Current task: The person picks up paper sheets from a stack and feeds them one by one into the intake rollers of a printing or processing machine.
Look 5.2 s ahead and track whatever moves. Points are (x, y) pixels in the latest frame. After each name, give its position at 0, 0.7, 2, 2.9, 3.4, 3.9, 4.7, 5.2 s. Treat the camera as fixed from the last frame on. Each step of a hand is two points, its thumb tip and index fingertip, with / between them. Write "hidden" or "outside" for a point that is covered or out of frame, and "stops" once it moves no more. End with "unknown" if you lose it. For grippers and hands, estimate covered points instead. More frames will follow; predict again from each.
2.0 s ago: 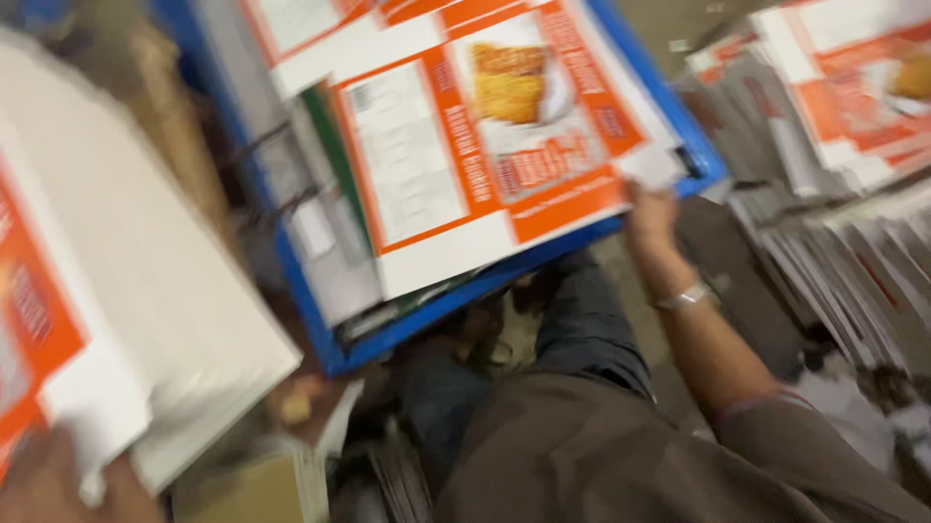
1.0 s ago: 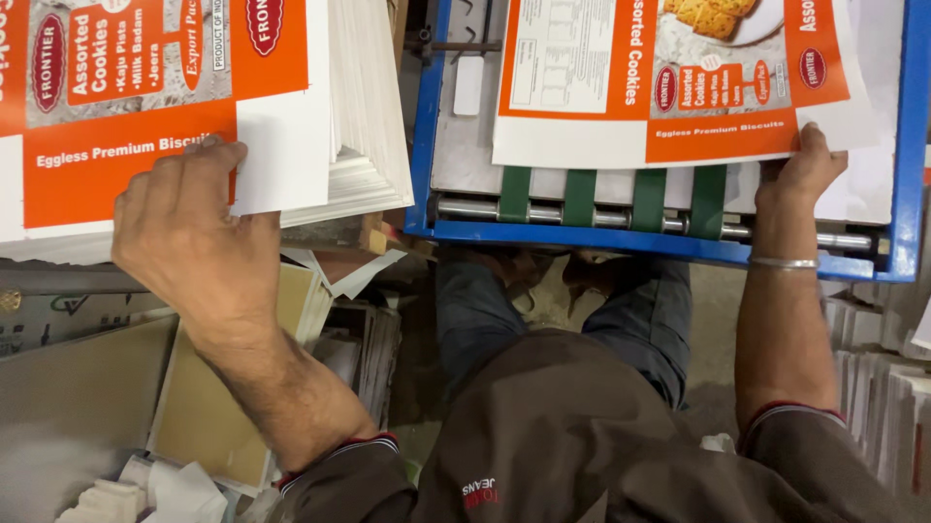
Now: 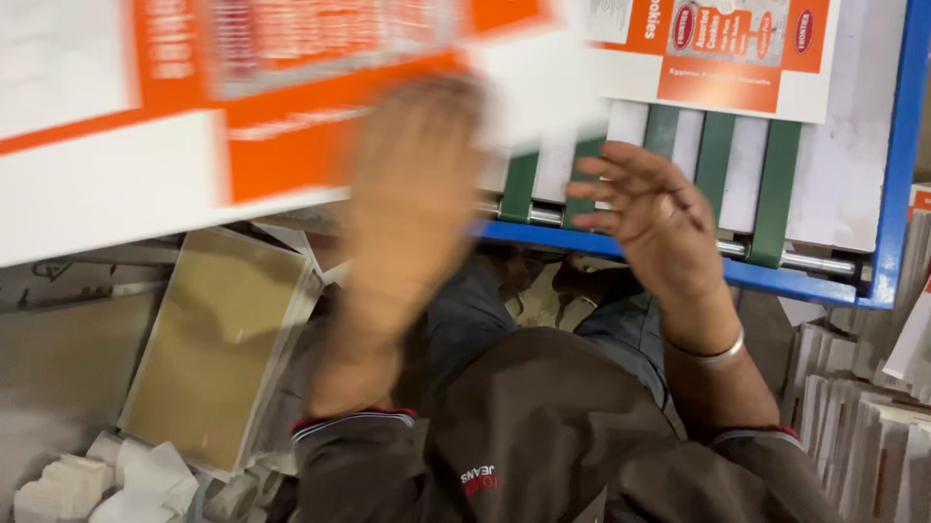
orange printed cookie box sheet: (247, 80) (672, 84) (678, 102) (681, 56) (681, 56) (681, 56) hidden hidden
orange printed cookie box sheet: hidden (131, 111) (123, 17) outside (122, 18) (209, 116) (702, 86) (667, 166)
orange printed cookie box sheet: hidden hidden hidden hidden hidden hidden (127, 112) (154, 72)
left hand: (454, 156)/(452, 103) (323, 129)/(281, 77) (291, 105)/(250, 58) (282, 102)/(242, 56) (292, 108)/(245, 62) (487, 124)/(472, 68) (304, 138)/(276, 80) (294, 124)/(253, 83)
right hand: (667, 188)/(628, 155) (841, 196)/(861, 172) (779, 235)/(782, 224) (741, 252)/(738, 247) (739, 255)/(735, 250) (687, 207)/(635, 164) (853, 198)/(873, 171) (793, 302)/(814, 277)

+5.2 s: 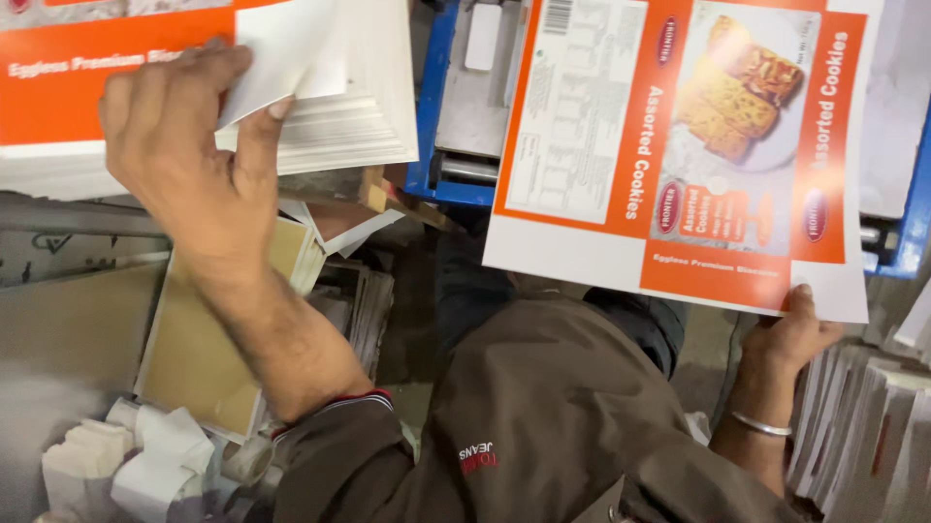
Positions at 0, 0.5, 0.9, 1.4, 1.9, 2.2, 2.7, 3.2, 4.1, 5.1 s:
orange printed cookie box sheet: (676, 145) (691, 109) (688, 89) (685, 56) (685, 56) (685, 56) hidden hidden hidden hidden
orange printed cookie box sheet: (131, 51) (129, 17) (144, 10) (135, 9) (170, 42) (351, 93) (685, 77) (714, 101) (666, 149) (662, 56)
orange printed cookie box sheet: hidden hidden hidden hidden hidden hidden (139, 60) (157, 59) (128, 25) outside
left hand: (282, 105)/(239, 61) (318, 111)/(243, 58) (325, 107)/(255, 54) (289, 125)/(223, 65) (338, 117)/(321, 57) (614, 255)/(609, 160) (366, 146)/(300, 61) (291, 152)/(265, 98) unknown
right hand: (799, 286)/(824, 261) (806, 240)/(829, 219) (807, 234)/(793, 220) (769, 241)/(752, 235) (722, 184)/(688, 159) (673, 160)/(649, 120) (829, 202)/(855, 174) (848, 239)/(870, 206) (793, 297)/(809, 270) (782, 227)/(768, 214)

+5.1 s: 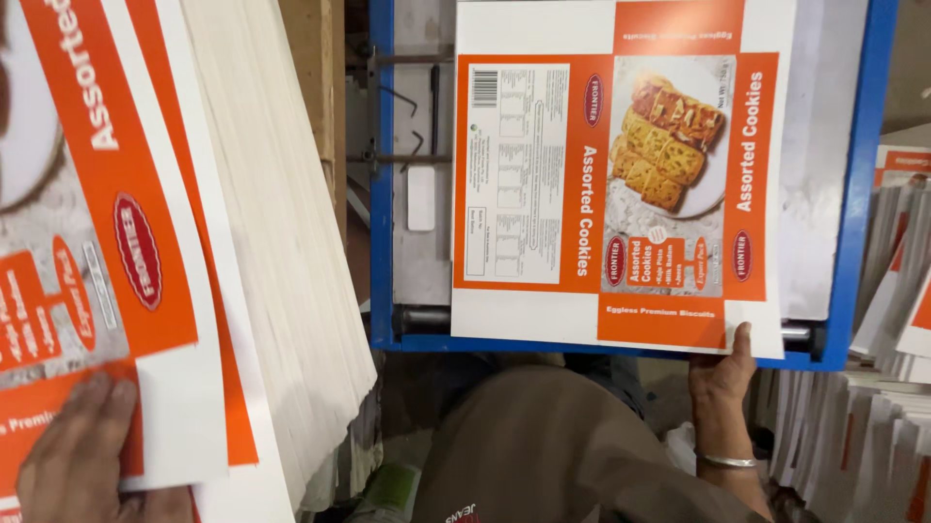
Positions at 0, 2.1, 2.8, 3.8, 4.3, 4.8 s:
orange printed cookie box sheet: (614, 174) (600, 30) (600, 30) hidden hidden hidden
orange printed cookie box sheet: (65, 232) (25, 87) (491, 115) (616, 109) stops
orange printed cookie box sheet: hidden hidden (66, 267) outside (4, 320) (308, 266)
left hand: (111, 383)/(76, 340) (308, 321)/(274, 293) (610, 407)/(610, 360) (212, 445)/(170, 410) (91, 472)/(84, 442) (534, 461)/(520, 399)
right hand: (749, 325)/(736, 307) (746, 69)/(761, 57) (684, 224)/(700, 202) (733, 229)/(748, 229) (685, 254)/(676, 247) (576, 302)/(559, 256)

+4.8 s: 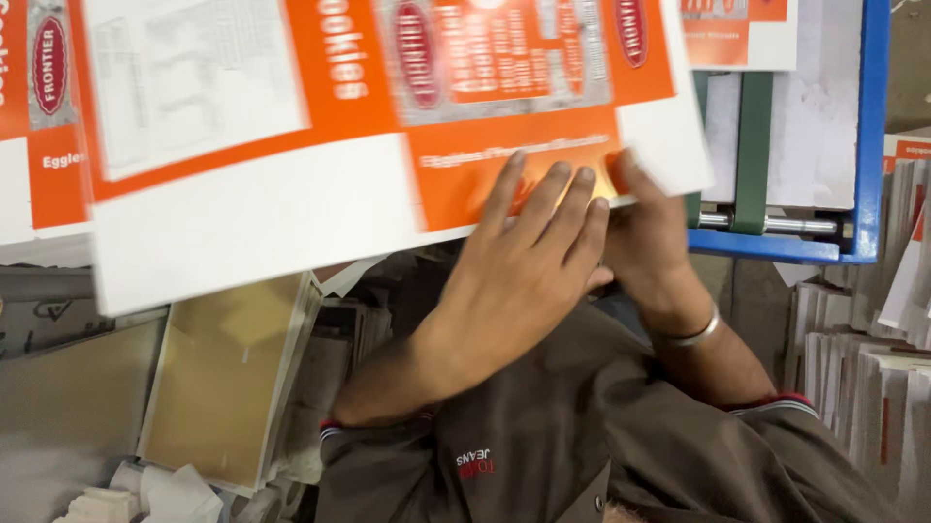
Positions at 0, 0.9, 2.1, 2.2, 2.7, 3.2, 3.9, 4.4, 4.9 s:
orange printed cookie box sheet: (378, 94) (650, 131) (694, 61) (694, 61) hidden hidden hidden hidden hidden
orange printed cookie box sheet: (41, 102) (166, 112) (287, 123) (327, 128) (609, 86) (658, 141) (644, 84) (639, 67) (639, 67)
orange printed cookie box sheet: hidden hidden hidden hidden (126, 124) (164, 120) (157, 84) (125, 28) (339, 137)
left hand: (600, 279)/(595, 200) (284, 152)/(266, 106) (532, 198)/(531, 136) (604, 231)/(590, 157) (316, 169)/(240, 99) (243, 173)/(236, 144) (228, 173)/(233, 140) (151, 126)/(142, 82) (581, 291)/(565, 203)
right hand: (629, 157)/(608, 126) (778, 247)/(796, 228) (644, 227)/(607, 174) (625, 195)/(600, 143) (777, 168)/(795, 140) (799, 267)/(817, 243) (772, 182)/(766, 168) (698, 190)/(680, 183) (654, 152)/(638, 120)

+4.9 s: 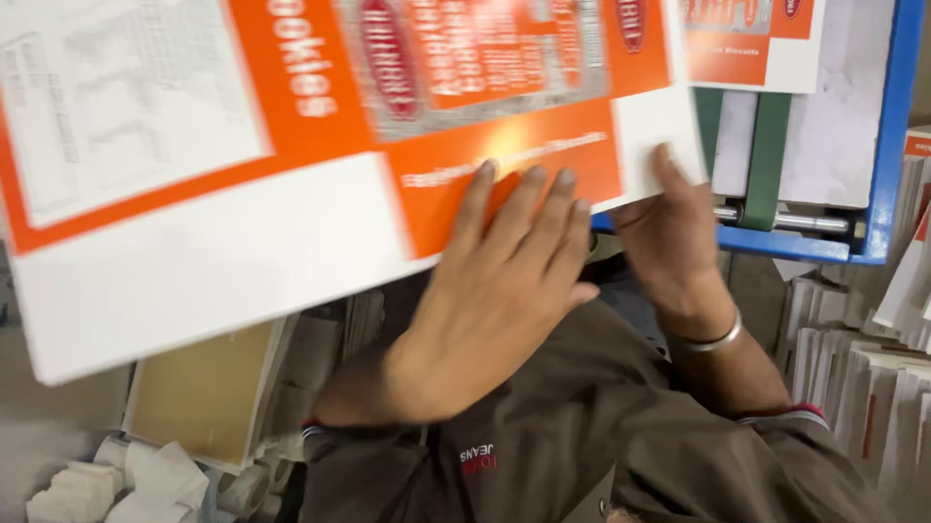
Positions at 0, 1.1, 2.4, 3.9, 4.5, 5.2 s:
orange printed cookie box sheet: (335, 123) (656, 130) (748, 54) hidden hidden hidden
orange printed cookie box sheet: hidden (140, 73) (337, 114) (675, 79) (714, 38) (714, 38)
orange printed cookie box sheet: hidden hidden hidden (105, 48) outside (458, 101)
left hand: (587, 294)/(575, 202) (243, 159)/(225, 124) (590, 220)/(596, 156) (229, 160)/(230, 120) (121, 86)/(91, 37) (517, 267)/(479, 184)
right hand: (666, 148)/(649, 113) (812, 260)/(824, 237) (646, 193)/(615, 146) (779, 212)/(798, 195) (691, 195)/(672, 189) (735, 132)/(728, 90)

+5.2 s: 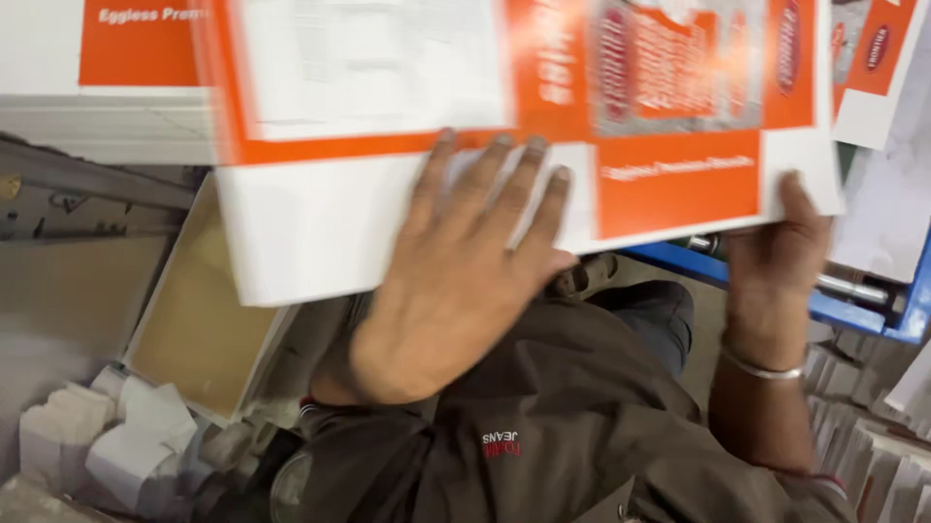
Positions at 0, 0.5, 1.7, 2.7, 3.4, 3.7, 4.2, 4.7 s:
orange printed cookie box sheet: (524, 94) (737, 111) (715, 98) (715, 98) hidden hidden hidden hidden
orange printed cookie box sheet: (109, 41) (184, 54) outside (587, 101) (719, 152) (727, 136) (740, 80) (740, 80)
orange printed cookie box sheet: hidden hidden hidden outside (245, 1) outside outside (335, 11)
left hand: (569, 263)/(550, 174) (381, 102)/(351, 33) (343, 139)/(332, 56) (508, 265)/(477, 170) (334, 108)/(333, 66) (345, 104)/(329, 72) (362, 114)/(336, 63) (471, 131)/(475, 62)
right hand: (795, 170)/(793, 128) (864, 255)/(887, 226) (754, 237)/(739, 232) (827, 183)/(840, 151) (828, 323)/(853, 298) (841, 295)/(864, 269) (762, 239)/(743, 234) (732, 210)/(706, 173)

